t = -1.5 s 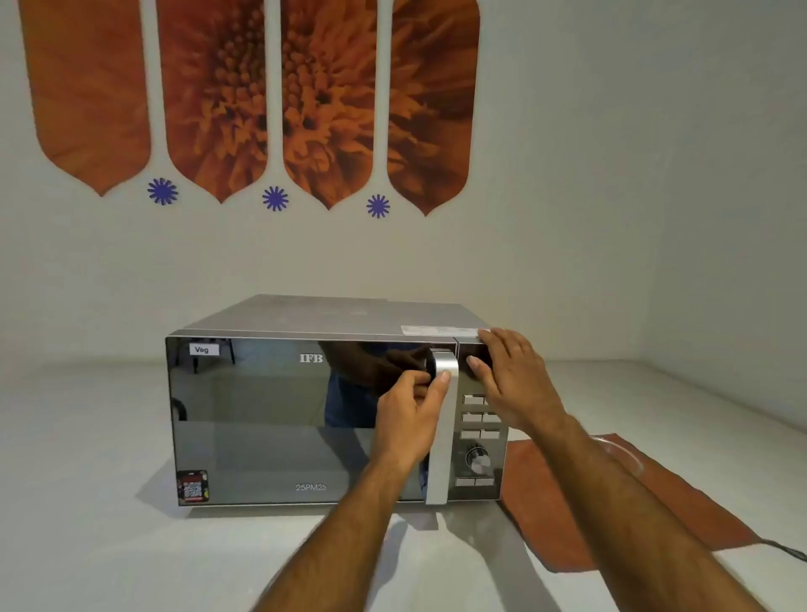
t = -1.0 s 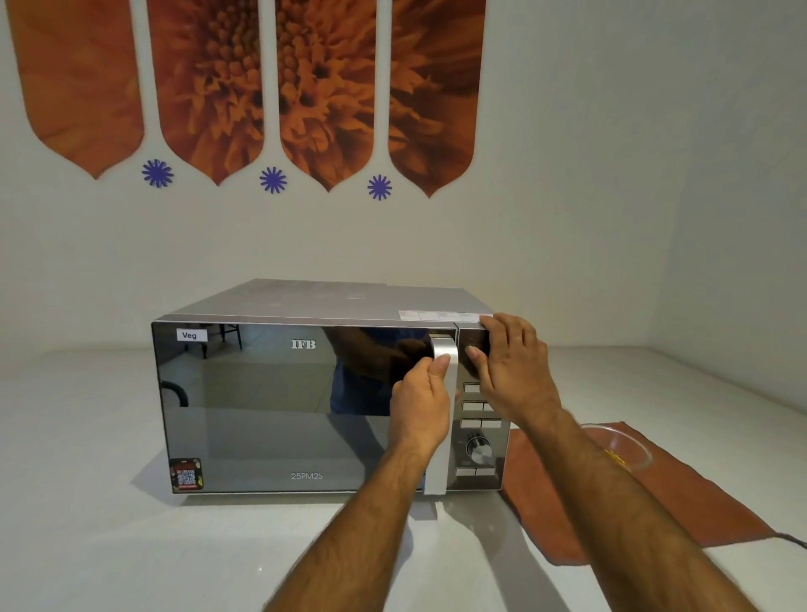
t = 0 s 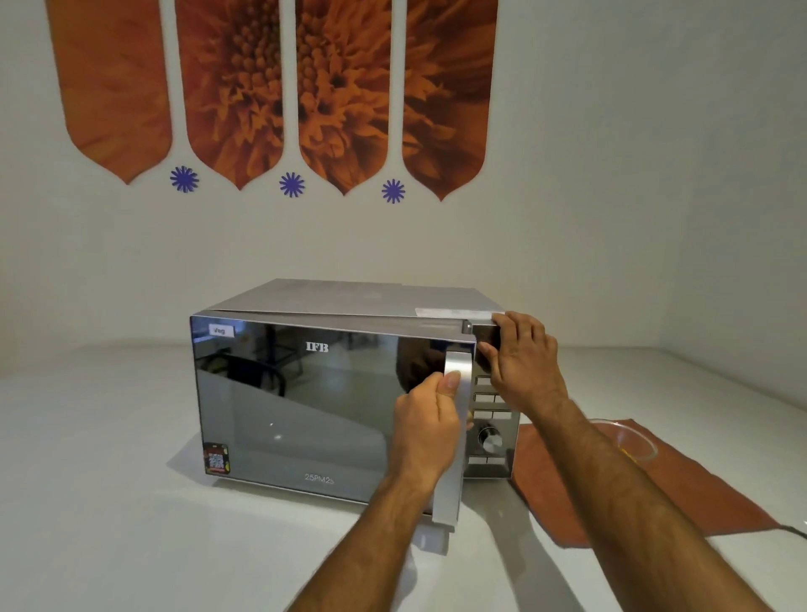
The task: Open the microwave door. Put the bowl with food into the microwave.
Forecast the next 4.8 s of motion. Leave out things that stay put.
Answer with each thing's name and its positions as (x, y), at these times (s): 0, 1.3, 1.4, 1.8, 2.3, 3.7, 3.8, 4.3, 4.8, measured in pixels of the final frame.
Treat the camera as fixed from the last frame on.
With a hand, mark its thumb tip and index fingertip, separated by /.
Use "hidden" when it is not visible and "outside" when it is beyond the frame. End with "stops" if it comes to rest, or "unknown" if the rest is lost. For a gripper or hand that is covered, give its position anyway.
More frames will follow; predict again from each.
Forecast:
mirrored microwave door: (325, 414) (157, 513) (133, 509) (88, 491) (78, 492) (99, 467) stops
left hand: (452, 372)/(462, 398) (281, 476)/(160, 483) (255, 487)/(133, 409) (192, 461)/(83, 362) (191, 451)/(83, 360) (531, 458)/(497, 416) (550, 459)/(520, 423) (588, 425)/(576, 423) (597, 415)/(590, 416)
right hand: (484, 346)/(496, 320) (465, 353)/(497, 318) (465, 353)/(497, 318) (464, 352)/(497, 319) (465, 353)/(497, 319) (627, 449)/(672, 437) (638, 450)/(682, 440) (650, 431)/(665, 432) (649, 418)/(635, 429)

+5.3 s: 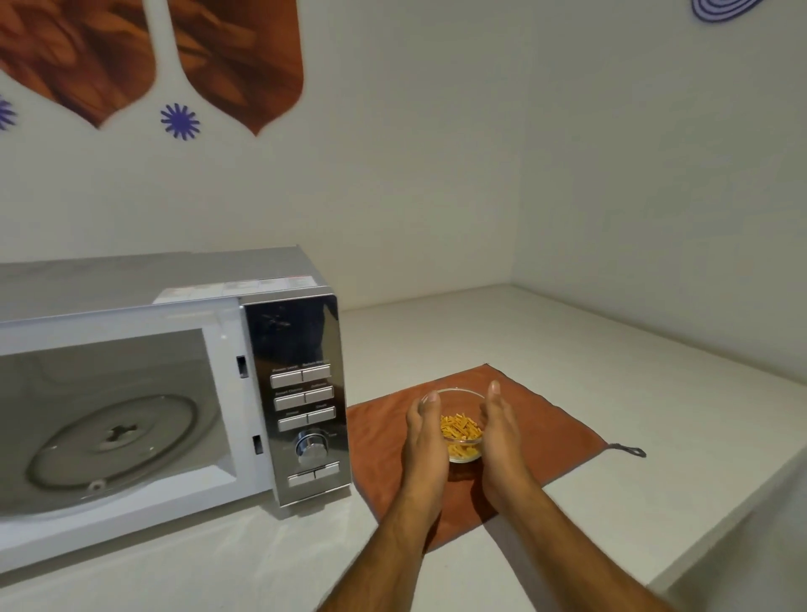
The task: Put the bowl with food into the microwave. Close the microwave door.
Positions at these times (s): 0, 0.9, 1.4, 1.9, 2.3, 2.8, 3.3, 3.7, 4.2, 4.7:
glass bowl with yellow food: (460, 428) (298, 563) (99, 568) (95, 452) (104, 423) (102, 416) (89, 423) stops
left hand: (433, 394)/(431, 390) (244, 524)/(262, 499) (18, 534)/(59, 507) (19, 421)/(65, 423) (34, 396)/(66, 414) (34, 380)/(57, 391) (1, 381)/(8, 402) outside unknown
right hand: (492, 387)/(484, 390) (347, 487)/(347, 478) (147, 488)/(169, 480) (128, 388)/(145, 403) (132, 361)/(146, 381) (114, 352)/(141, 369) (149, 357)/(178, 373) (70, 431)/(124, 409) outside unknown

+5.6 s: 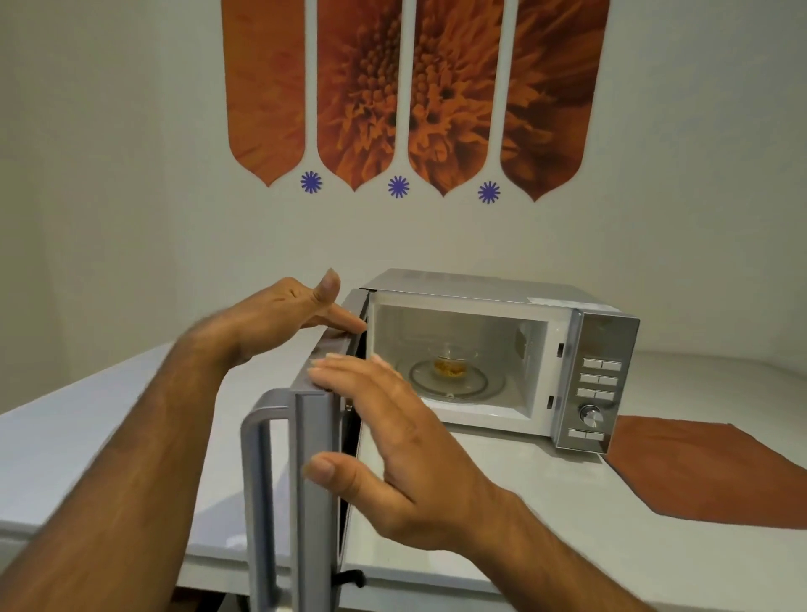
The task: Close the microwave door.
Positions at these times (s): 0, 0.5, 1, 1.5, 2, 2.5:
mirrored microwave door: (322, 448) (412, 427) (433, 403) (434, 384) (429, 377) (429, 376)
left hand: (342, 273)/(367, 331) (452, 294)/(454, 328) (505, 313)/(495, 332) (516, 327)/(512, 304) (518, 321)/(509, 296) (521, 324)/(508, 294)
right hand: (309, 443)/(312, 363) (532, 356)/(501, 364) (568, 338)/(562, 342) (561, 338)/(574, 324) (551, 335)/(570, 310) (549, 332)/(567, 306)

